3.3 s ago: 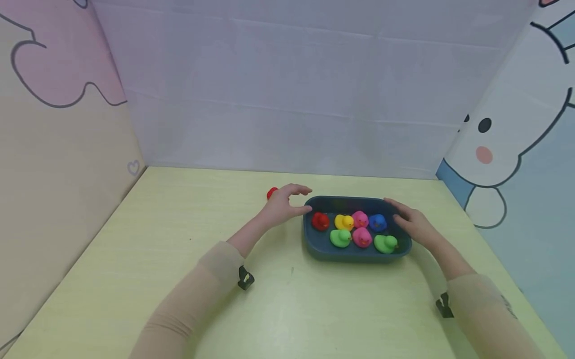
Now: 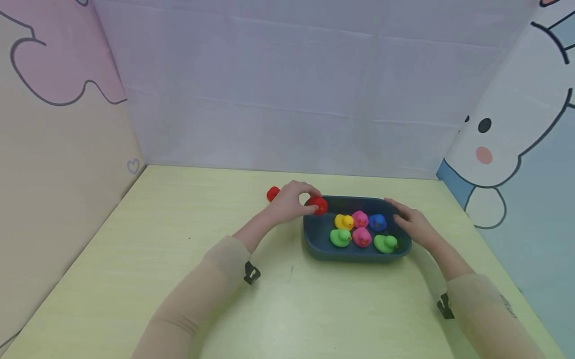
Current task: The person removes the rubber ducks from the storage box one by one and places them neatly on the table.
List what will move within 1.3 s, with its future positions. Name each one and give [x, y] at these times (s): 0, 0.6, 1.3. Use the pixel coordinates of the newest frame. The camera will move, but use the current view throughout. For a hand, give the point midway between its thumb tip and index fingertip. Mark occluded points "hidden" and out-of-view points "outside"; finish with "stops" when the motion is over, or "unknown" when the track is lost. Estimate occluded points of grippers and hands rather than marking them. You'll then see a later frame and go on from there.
red rubber duck: hidden [303, 198] [277, 187]

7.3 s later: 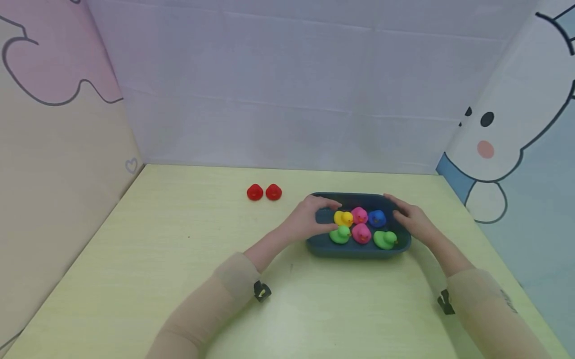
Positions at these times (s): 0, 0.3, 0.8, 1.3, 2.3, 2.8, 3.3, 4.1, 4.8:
green rubber duck: [341, 234] [341, 234] [341, 234] [342, 234] [341, 234] [343, 228] [339, 224] [322, 216] [300, 203]

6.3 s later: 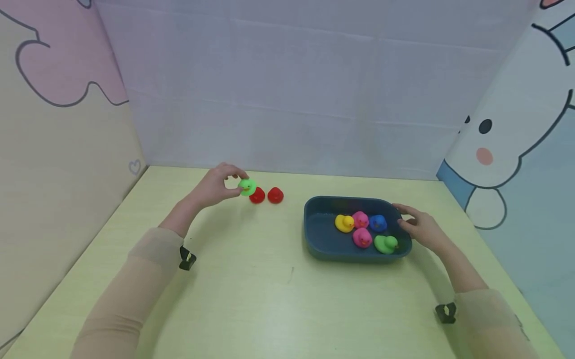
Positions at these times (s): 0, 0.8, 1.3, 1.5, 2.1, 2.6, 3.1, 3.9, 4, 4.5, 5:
green rubber duck: [247, 186] [234, 189] [238, 193] stops
left hand: [243, 185] [231, 186] [234, 190] [235, 191] [235, 190] [237, 185] [245, 179] [268, 177] [272, 178] [293, 183] [318, 193]

